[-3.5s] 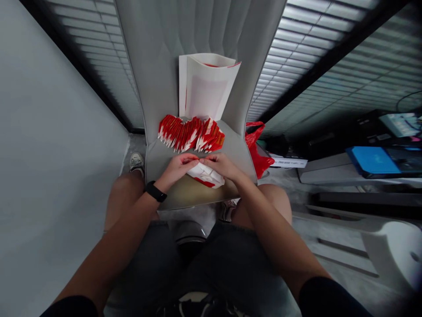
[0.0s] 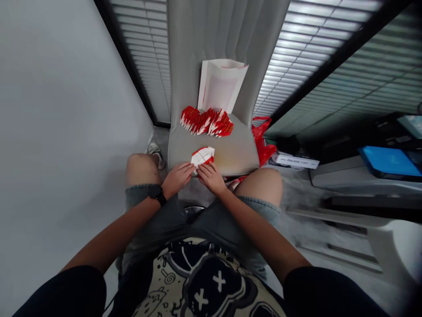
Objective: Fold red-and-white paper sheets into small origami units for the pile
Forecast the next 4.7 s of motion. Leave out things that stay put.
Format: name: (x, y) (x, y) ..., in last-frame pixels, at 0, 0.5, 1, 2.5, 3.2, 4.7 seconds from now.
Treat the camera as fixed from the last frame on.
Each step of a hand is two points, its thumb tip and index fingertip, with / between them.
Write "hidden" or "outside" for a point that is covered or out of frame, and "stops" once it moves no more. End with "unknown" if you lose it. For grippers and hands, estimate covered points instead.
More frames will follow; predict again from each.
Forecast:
left hand: (190, 175)/(196, 168) (195, 172)/(196, 164) (196, 168)/(196, 166) (195, 166)/(195, 165) (195, 182)/(201, 168) (195, 179)/(200, 168)
right hand: (198, 176)/(194, 171) (199, 170)/(198, 168) (200, 166)/(202, 166) (203, 165)/(204, 165) (204, 173)/(200, 167) (212, 154)/(213, 150)

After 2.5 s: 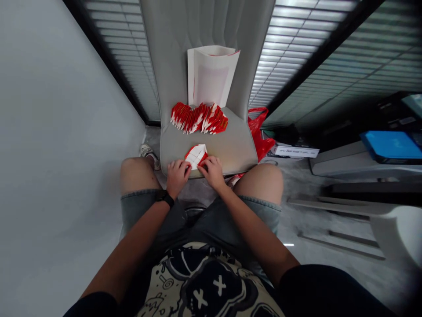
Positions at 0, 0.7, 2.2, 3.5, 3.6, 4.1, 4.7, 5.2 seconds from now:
red, white and gold folded paper unit: (196, 157) (192, 155) (199, 158) (203, 171) (203, 170) (204, 170) (204, 167) (203, 166)
left hand: (191, 168)/(190, 167) (192, 185)/(197, 170) (192, 181)/(196, 170) (194, 181)/(198, 175) (194, 180)/(199, 175) (196, 180)/(205, 176) (198, 174)/(202, 170) (199, 173)/(201, 169)
right hand: (199, 166)/(200, 166) (200, 175)/(196, 168) (208, 153)/(209, 149) (214, 178)/(209, 174) (215, 178)/(209, 174) (215, 179)/(206, 174) (213, 173)/(209, 171) (213, 171)/(209, 169)

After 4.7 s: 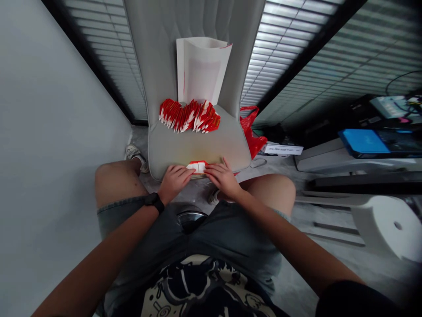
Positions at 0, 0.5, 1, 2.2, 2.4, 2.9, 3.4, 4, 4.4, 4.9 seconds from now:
red, white and gold folded paper unit: (197, 168) (196, 167) (197, 172) (198, 165) (200, 166) (203, 165) (202, 169) (206, 171) (201, 149) (203, 131)
left hand: (191, 176)/(195, 171) (192, 175)/(193, 171) (192, 181)/(199, 173) (192, 170)/(194, 168) (191, 167)/(192, 164) (196, 175)/(203, 165) (197, 179)/(202, 168) (206, 177)/(206, 175) (205, 148)/(205, 151) (205, 129)/(205, 135)
right hand: (207, 175)/(202, 172) (207, 172)/(203, 170) (207, 182)/(199, 176) (208, 167)/(205, 168) (208, 164)/(205, 165) (208, 166)/(205, 158) (205, 177)/(206, 160) (216, 169)/(212, 167) (208, 143)/(206, 145) (208, 127)/(209, 135)

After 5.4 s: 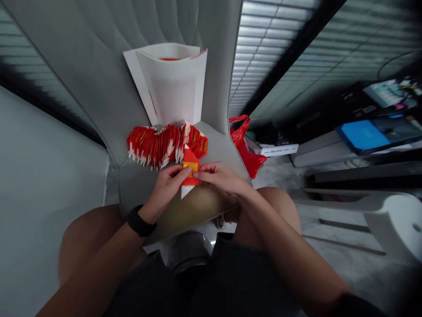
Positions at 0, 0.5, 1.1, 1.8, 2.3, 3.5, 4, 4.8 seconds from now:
red, white and gold folded paper unit: (190, 170) (190, 171) (190, 172) (191, 187) (197, 187) (196, 184) (197, 176) (194, 185)
left hand: (190, 169)/(191, 171) (190, 170)/(192, 177) (190, 168)/(192, 174) (189, 166)/(192, 169) (190, 167)/(195, 167) (190, 166)/(192, 164) (197, 176)/(198, 172) (193, 183)/(193, 183)
right hand: (192, 174)/(197, 181) (195, 178)/(196, 184) (193, 181)/(195, 186) (196, 179)/(198, 186) (202, 180)/(202, 185) (202, 180)/(201, 185) (202, 170)/(202, 173) (198, 185)/(207, 188)

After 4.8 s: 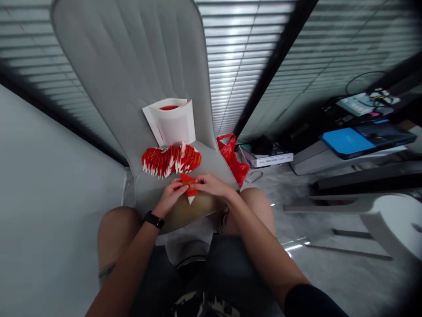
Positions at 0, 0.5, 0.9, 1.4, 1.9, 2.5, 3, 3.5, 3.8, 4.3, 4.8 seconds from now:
red, white and gold folded paper unit: (189, 187) (178, 219) (195, 234) (192, 231) (188, 227) (218, 251) (221, 196) (205, 165) (204, 163) (206, 176) (207, 174)
left hand: (189, 186)/(190, 186) (178, 224)/(179, 225) (196, 238)/(196, 239) (192, 234)/(194, 236) (188, 230)/(189, 236) (216, 247)/(214, 250) (178, 198)/(180, 195) (173, 199)/(172, 193) stops
right hand: (190, 185)/(199, 189) (185, 217)/(186, 222) (204, 243)/(203, 240) (199, 248)/(201, 244) (192, 248)/(192, 256) (229, 259)/(220, 245) (226, 192)/(225, 193) (210, 162)/(210, 162) (208, 160)/(207, 160) (212, 171)/(209, 172) unknown

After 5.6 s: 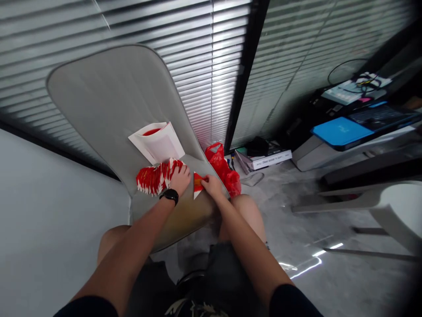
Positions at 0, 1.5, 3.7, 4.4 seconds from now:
white paper sheet with red and gold square: hidden (148, 142) (175, 228) (176, 228)
left hand: (189, 176)/(190, 175) (167, 219)/(170, 214) (160, 218)/(166, 215) (160, 229)/(164, 222)
right hand: (203, 180)/(203, 180) (151, 142)/(150, 131) (191, 253)/(184, 252) (192, 226)/(197, 207)

